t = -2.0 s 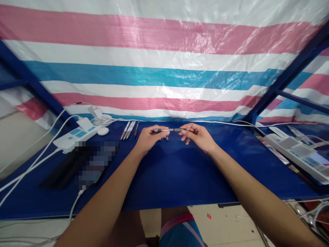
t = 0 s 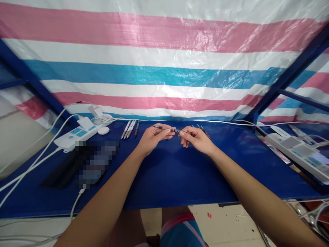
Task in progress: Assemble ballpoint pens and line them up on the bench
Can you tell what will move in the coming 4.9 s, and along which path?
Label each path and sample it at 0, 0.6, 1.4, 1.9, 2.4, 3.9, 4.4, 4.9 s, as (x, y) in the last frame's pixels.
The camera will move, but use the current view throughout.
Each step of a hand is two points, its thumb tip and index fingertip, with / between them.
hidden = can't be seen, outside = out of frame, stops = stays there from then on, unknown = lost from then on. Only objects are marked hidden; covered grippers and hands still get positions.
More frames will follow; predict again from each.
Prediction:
gray ballpoint pen: (170, 130) (161, 126) (136, 126) hidden hidden (142, 130) stops
clear pen barrel: hidden hidden (159, 133) (160, 133) (149, 129) (155, 130) (160, 131) (163, 133)
dark pen grip with refill: hidden (195, 129) (195, 129) (195, 129) (195, 129) (188, 131) (183, 131) (185, 133)
left hand: (170, 131)/(171, 129) (162, 123)/(163, 122) (143, 126)/(139, 124) (159, 134)/(159, 131) (150, 133)/(150, 128) (163, 126)/(164, 123) (167, 133)/(169, 129) (169, 135)/(168, 126)
right hand: (181, 133)/(181, 138) (184, 127)/(178, 141) (180, 132)/(176, 143) (178, 134)/(177, 142) (196, 123)/(198, 129) (191, 134)/(191, 134) (186, 135)/(185, 134) (182, 136)/(183, 133)

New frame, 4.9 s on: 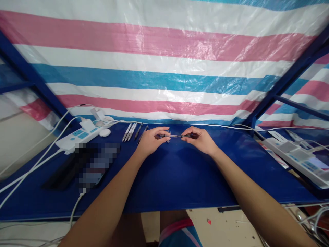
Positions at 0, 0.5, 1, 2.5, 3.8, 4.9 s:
clear pen barrel: (164, 136) (165, 136) (168, 136) (166, 133) (164, 125) (161, 119)
dark pen grip with refill: (186, 137) (185, 136) (184, 137) (182, 135) (175, 135) (163, 133)
left hand: (170, 138)/(169, 129) (172, 139)/(171, 130) (173, 139)/(170, 135) (173, 137)/(170, 129) (170, 133)/(171, 126) (163, 126)/(163, 121)
right hand: (183, 139)/(183, 136) (181, 140)/(183, 136) (180, 141)/(183, 138) (182, 139)/(182, 135) (177, 138)/(177, 141) (176, 139)/(174, 146)

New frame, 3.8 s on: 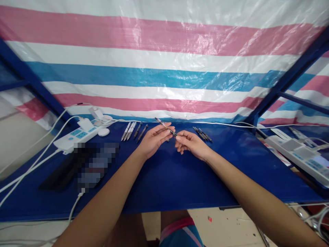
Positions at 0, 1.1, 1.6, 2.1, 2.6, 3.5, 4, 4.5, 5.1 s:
clear pen barrel: (163, 124) (159, 117) (150, 129) (143, 126) (142, 127) stops
dark pen grip with refill: (174, 134) (162, 132) hidden hidden hidden hidden hidden (140, 137) (140, 137)
dark pen grip with refill: (199, 134) (199, 134) (199, 134) (199, 134) (199, 134) (199, 134) (197, 131) (193, 131) (185, 130)
left hand: (169, 132)/(170, 125) (162, 125)/(162, 119) (150, 133)/(152, 132) (144, 133)/(147, 130) (151, 130)/(152, 129) (157, 137)/(159, 130) (159, 139)/(157, 133) (165, 130)/(166, 132) (171, 135)/(173, 131)
right hand: (177, 137)/(176, 140) (176, 138)/(174, 145) (175, 140)/(174, 147) (174, 142)/(174, 148) (174, 142)/(174, 148) (179, 137)/(179, 142) (197, 131)/(199, 132) unknown

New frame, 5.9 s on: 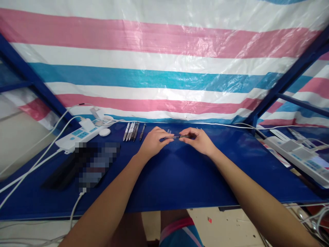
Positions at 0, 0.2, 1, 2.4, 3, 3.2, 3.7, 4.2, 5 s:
clear pen barrel: (166, 138) (166, 138) (166, 135) (164, 131) (162, 125) (156, 124) (138, 124) (140, 127) (141, 130)
dark pen grip with refill: (185, 137) (185, 137) (180, 136) (178, 132) (174, 134) (160, 137) hidden hidden (138, 137)
left hand: (173, 140)/(176, 137) (173, 140)/(175, 137) (173, 138)/(170, 134) (170, 134)/(163, 120) (166, 128)/(162, 120) (159, 124)/(153, 123) (141, 125)/(139, 122) (142, 130)/(144, 125) (164, 137)/(165, 138)
right hand: (181, 140)/(180, 136) (180, 140)/(182, 137) (179, 138)/(177, 136) (183, 131)/(180, 136) (180, 132)/(177, 143) (180, 133)/(177, 144) (178, 136)/(176, 145) (178, 137)/(176, 145) (200, 130)/(202, 132)

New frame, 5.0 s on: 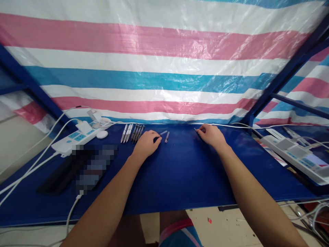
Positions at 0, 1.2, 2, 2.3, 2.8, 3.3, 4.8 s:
dark pen grip with refill: (198, 133) (182, 132) (183, 132) (184, 133) (181, 135) (179, 133) (175, 135)
left hand: (162, 138)/(163, 139) (163, 130)/(163, 127) (167, 137)/(169, 133) (168, 139)/(168, 133) (170, 139)/(168, 132) (169, 136)/(166, 128) (166, 134)/(163, 128)
right hand: (198, 131)/(200, 133) (182, 135)/(183, 135) (183, 135)/(183, 132) (182, 137)/(182, 132) (180, 135)/(179, 129) (180, 138)/(180, 132) (179, 132)/(177, 143)

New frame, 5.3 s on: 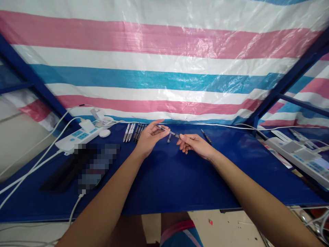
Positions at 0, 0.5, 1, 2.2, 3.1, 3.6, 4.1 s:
clear pen barrel: (164, 129) (161, 123) (147, 128) (145, 131) stops
clear pen barrel: (169, 138) (169, 138) (169, 138) (169, 138) (165, 133) (166, 135) (170, 138)
dark pen grip with refill: (177, 136) (169, 137) hidden (143, 138) stops
dark pen grip with refill: (207, 137) (207, 137) (207, 137) (203, 130) (186, 133) (186, 133) (190, 135)
left hand: (169, 133)/(164, 122) (169, 131)/(169, 127) (150, 132)/(145, 124) (173, 144)/(174, 140) (167, 131)/(168, 128) (171, 136)/(173, 132) (173, 141)/(173, 137)
right hand: (180, 136)/(178, 145) (177, 138)/(174, 146) (176, 141)/(174, 148) (196, 130)/(200, 133) (186, 138)/(187, 134) stops

